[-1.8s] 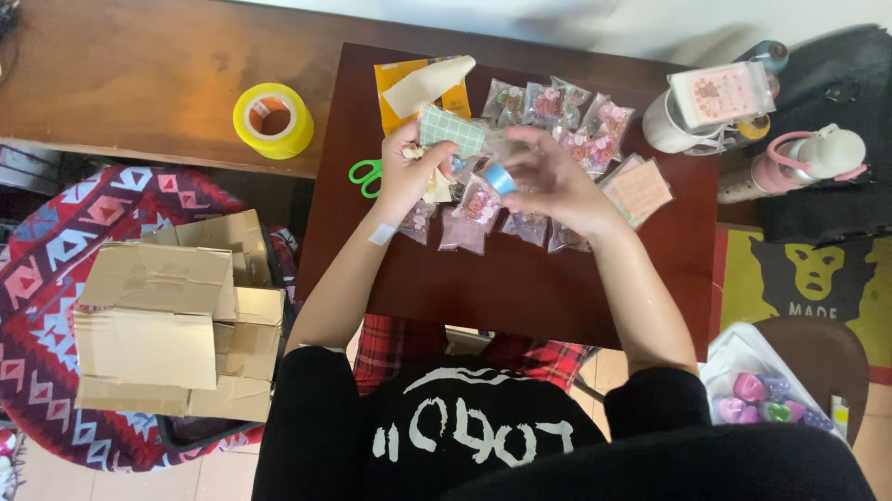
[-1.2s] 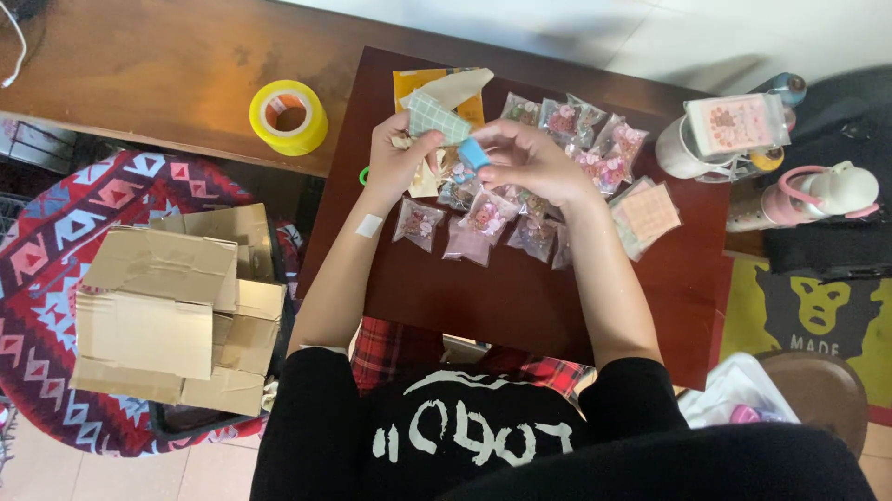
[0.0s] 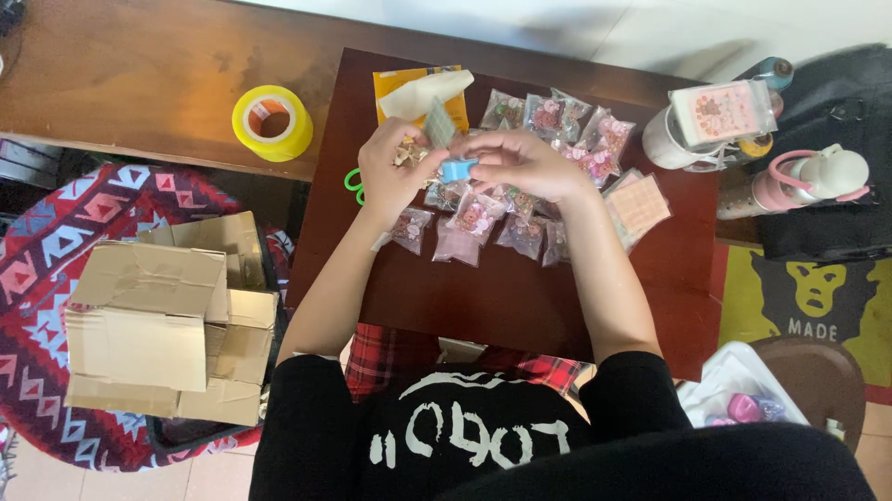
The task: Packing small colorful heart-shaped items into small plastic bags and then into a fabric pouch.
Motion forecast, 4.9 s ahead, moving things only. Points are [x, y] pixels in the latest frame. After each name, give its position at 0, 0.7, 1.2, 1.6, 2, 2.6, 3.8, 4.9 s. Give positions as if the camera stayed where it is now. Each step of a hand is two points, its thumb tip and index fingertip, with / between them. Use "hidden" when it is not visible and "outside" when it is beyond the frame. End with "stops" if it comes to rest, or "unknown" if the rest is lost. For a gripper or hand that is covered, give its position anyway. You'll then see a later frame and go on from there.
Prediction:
blue heart-shaped item: [457, 170] [505, 174] [529, 187] [522, 191] [515, 195] [518, 194] [511, 187] [629, 167]
green checked plastic bag: [439, 125] [482, 150] [500, 199] [500, 203] [500, 199] [516, 191] [514, 190] [627, 169]
crumpled beige tissue: [410, 152] [440, 183] [453, 196] [461, 202] [463, 204] [470, 209] [474, 205] [573, 170]
left hand: [445, 149]/[418, 142] [477, 176]/[480, 165] [486, 182]/[491, 174] [492, 185]/[500, 177] [493, 186]/[500, 177] [499, 193]/[507, 175] [504, 173]/[515, 170] [616, 157]/[620, 148]
right hand: [473, 171]/[456, 151] [507, 191]/[499, 145] [523, 206]/[547, 181] [515, 211]/[543, 188] [510, 217]/[539, 186] [511, 212]/[540, 183] [518, 206]/[530, 192] [649, 171]/[671, 166]

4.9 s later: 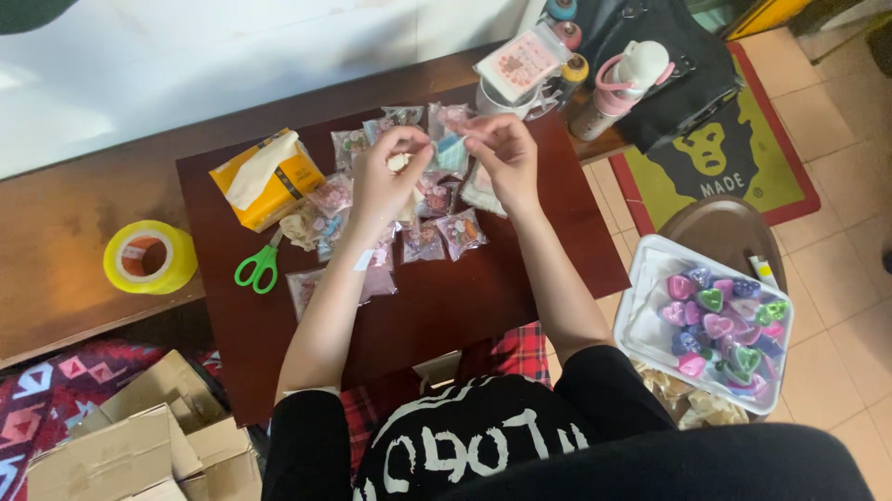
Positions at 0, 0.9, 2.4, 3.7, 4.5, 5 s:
green checked plastic bag: [447, 153] [457, 138] [537, 132] [518, 129] stops
crumpled beige tissue: [401, 178] [421, 171] [495, 136] [470, 129] [472, 151] [472, 139]
left hand: [430, 149]/[429, 139] [440, 145]/[434, 142] [530, 125]/[529, 112] [502, 107]/[499, 106] [501, 110]/[506, 111] [507, 114]/[506, 105]
right hand: [470, 144]/[483, 132] [478, 140]/[487, 121] [554, 118]/[577, 120] [550, 112]/[549, 94] [551, 121]/[555, 118] [543, 118]/[547, 114]

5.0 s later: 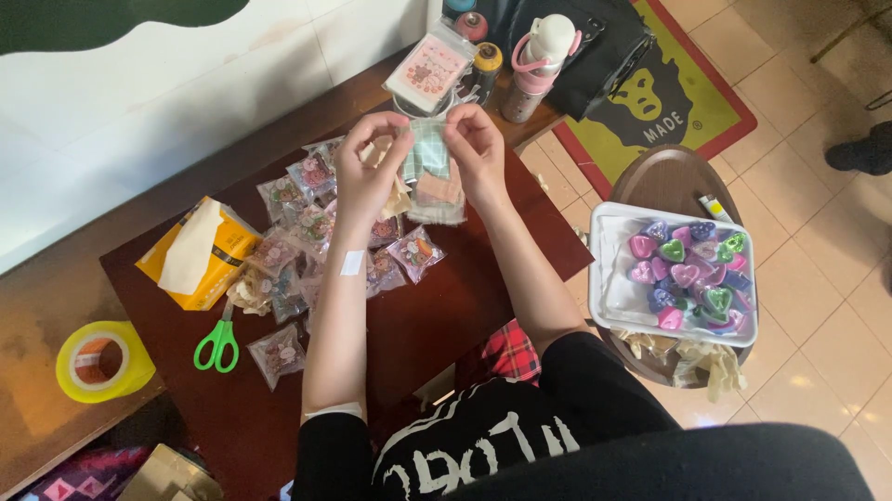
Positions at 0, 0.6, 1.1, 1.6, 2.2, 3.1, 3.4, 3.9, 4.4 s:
green checked plastic bag: [426, 149] [422, 136] [434, 136] [427, 137] [418, 138] [367, 189] stops
peach checked plastic bag: [439, 188] [439, 188] [439, 188] [439, 188] [439, 188] [439, 188] [439, 188] [440, 181] [440, 163]
crumpled beige tissue: [383, 170] [376, 155] [372, 158] [371, 162] [356, 155] [332, 152] [367, 166] [411, 183] [422, 188]
left hand: [410, 136]/[406, 127] [405, 136]/[393, 98] [407, 137]/[407, 122] [405, 137]/[406, 123] [384, 127]/[388, 117] [353, 136]/[362, 126] [410, 187]/[416, 158] [403, 188]/[407, 168] [421, 195]/[417, 175]
right hand: [449, 127]/[452, 122] [465, 117]/[446, 108] [469, 113]/[456, 119] [459, 118]/[452, 119] [449, 121]/[442, 119] [412, 166]/[420, 157] [443, 189]/[446, 151] [450, 169]/[457, 156] [446, 144]/[448, 136]

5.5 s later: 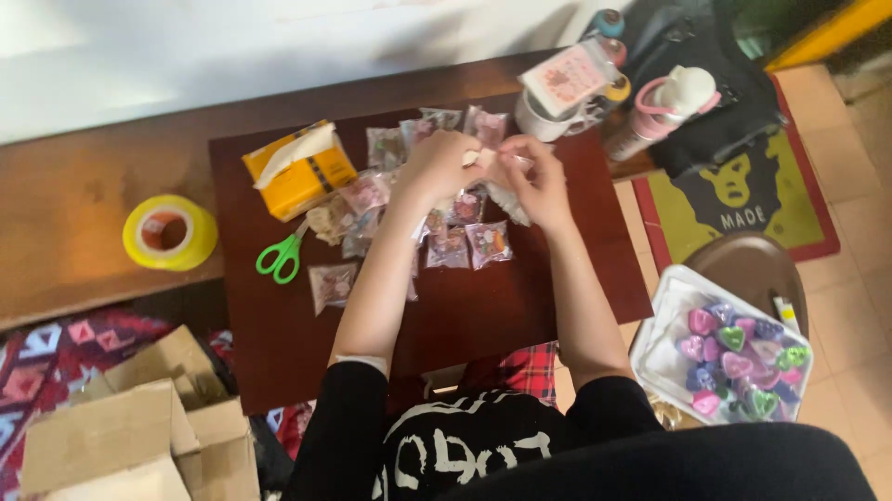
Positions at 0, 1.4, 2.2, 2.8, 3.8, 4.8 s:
peach checked plastic bag: [491, 166] [364, 205] [371, 208] [365, 213] [317, 192] [266, 208]
crumpled beige tissue: [470, 159] [351, 223] [349, 226] [352, 229] [321, 216] [293, 203]
left hand: [481, 170]/[474, 166] [380, 211]/[369, 207] [380, 213]/[379, 213] [384, 221]/[382, 211] [353, 199]/[354, 193] [318, 189]/[323, 182]
right hand: [505, 158]/[504, 150] [412, 219]/[402, 204] [412, 207]/[411, 206] [407, 214]/[406, 212] [391, 261]/[384, 220] [388, 265]/[380, 229]

